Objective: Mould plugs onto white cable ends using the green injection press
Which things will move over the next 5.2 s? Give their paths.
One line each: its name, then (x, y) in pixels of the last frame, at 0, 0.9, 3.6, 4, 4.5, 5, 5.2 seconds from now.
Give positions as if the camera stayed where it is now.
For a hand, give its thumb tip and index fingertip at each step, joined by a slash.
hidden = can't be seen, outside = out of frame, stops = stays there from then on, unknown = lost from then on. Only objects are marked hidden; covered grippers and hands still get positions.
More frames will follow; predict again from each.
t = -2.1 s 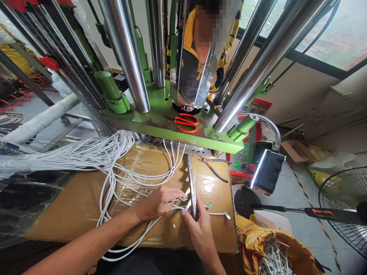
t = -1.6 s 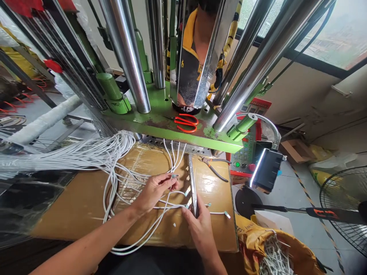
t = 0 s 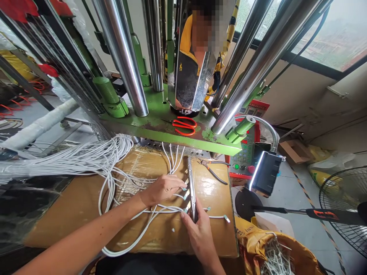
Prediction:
long metal jig bar: (192, 190) (191, 189) (199, 209) stops
long metal jig bar: hidden hidden (180, 144) (196, 177) (203, 187) (204, 188) (206, 189)
bunch of white cables with connector ends: (146, 218) (149, 212) (157, 212) stops
bunch of white cables with moulded plugs: (170, 167) (170, 167) (153, 164) (162, 189) (169, 197) stops
left hand: (181, 187)/(187, 189) (182, 179)/(186, 179) (162, 139)/(169, 145) (179, 175)/(181, 182) (189, 184)/(188, 189) (191, 184)/(188, 189) (190, 184)/(190, 193)
right hand: (182, 211)/(188, 191) (183, 212)/(186, 193) (195, 146)/(195, 155) (214, 185)/(208, 196) (220, 195)/(212, 207) (221, 197)/(211, 209) (224, 201)/(214, 211)

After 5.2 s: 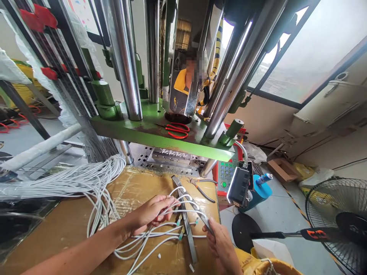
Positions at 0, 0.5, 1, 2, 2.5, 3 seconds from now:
long metal jig bar: (188, 229) (188, 229) (183, 209) (172, 155) hidden hidden
bunch of white cables with connector ends: (144, 241) (144, 241) (144, 241) (157, 203) (156, 202) (154, 201)
bunch of white cables with moulded plugs: (159, 215) (94, 214) (96, 168) hidden hidden hidden
left hand: (178, 199)/(179, 210) (101, 179)/(104, 186) (85, 138)/(98, 136) (162, 151)/(161, 148) (164, 152)/(163, 151) (165, 156)/(168, 156)
right hand: (210, 217)/(203, 231) (205, 221)/(205, 219) (193, 245)/(190, 232) unknown

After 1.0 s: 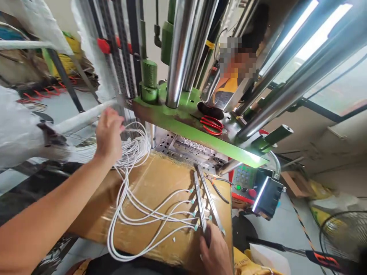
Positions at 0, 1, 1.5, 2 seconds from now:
long metal jig bar: (200, 202) (195, 147) hidden hidden
bunch of white cables with connector ends: (158, 218) (172, 189) (171, 187) (170, 186)
left hand: (126, 116)/(135, 116) (184, 141)/(184, 137) (186, 143)/(184, 141) (187, 147)/(189, 147)

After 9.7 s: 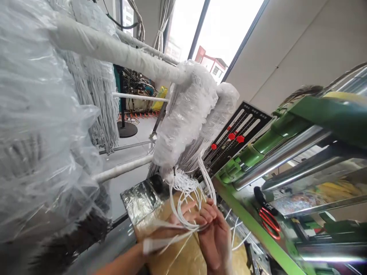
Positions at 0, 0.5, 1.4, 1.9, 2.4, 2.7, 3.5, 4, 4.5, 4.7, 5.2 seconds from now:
bunch of white cables with white plug ends: (198, 219) (218, 274) (234, 255) (235, 256) (232, 259) (233, 261) (232, 254) (233, 253) (231, 253) (231, 253) (232, 256)
left hand: (192, 222)/(201, 220) outside (240, 260)/(227, 270) (237, 260)/(225, 266) (223, 256)/(220, 264) (216, 249)/(230, 256) (230, 259)/(220, 258) (238, 260)/(220, 256) (236, 262)/(216, 256) stops
right hand: (216, 202)/(216, 200) (218, 251)/(213, 245) (251, 267)/(243, 257) (254, 267)/(248, 261) (252, 269)/(246, 261) (252, 268)/(244, 260) (247, 269)/(244, 261) (246, 266)/(240, 255) (238, 262)/(229, 254) (239, 260)/(228, 255) (239, 258)/(227, 264)

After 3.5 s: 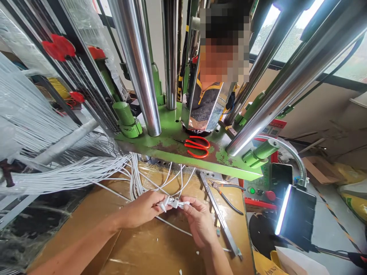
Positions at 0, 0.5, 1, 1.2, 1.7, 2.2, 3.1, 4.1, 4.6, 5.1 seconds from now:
bunch of white cables with white plug ends: (171, 202) (171, 202) (168, 203) (169, 204) (170, 205) (169, 206) (165, 212) (166, 218) stops
left hand: (171, 207)/(162, 213) (173, 206)/(160, 213) (171, 209)/(148, 220) (171, 209)/(149, 220) (171, 209)/(150, 220) (163, 207)/(159, 216) (162, 211)/(158, 219) (162, 214)/(155, 223) (163, 214)/(154, 220) (165, 208)/(156, 214)
right hand: (185, 205)/(185, 199) (185, 203)/(182, 196) (176, 205)/(174, 202) (176, 203)/(172, 204) (176, 203)/(172, 212) (172, 209)/(170, 206) (169, 210)/(164, 211) (172, 207)/(167, 208) (174, 205)/(170, 213) (176, 205)/(171, 213)

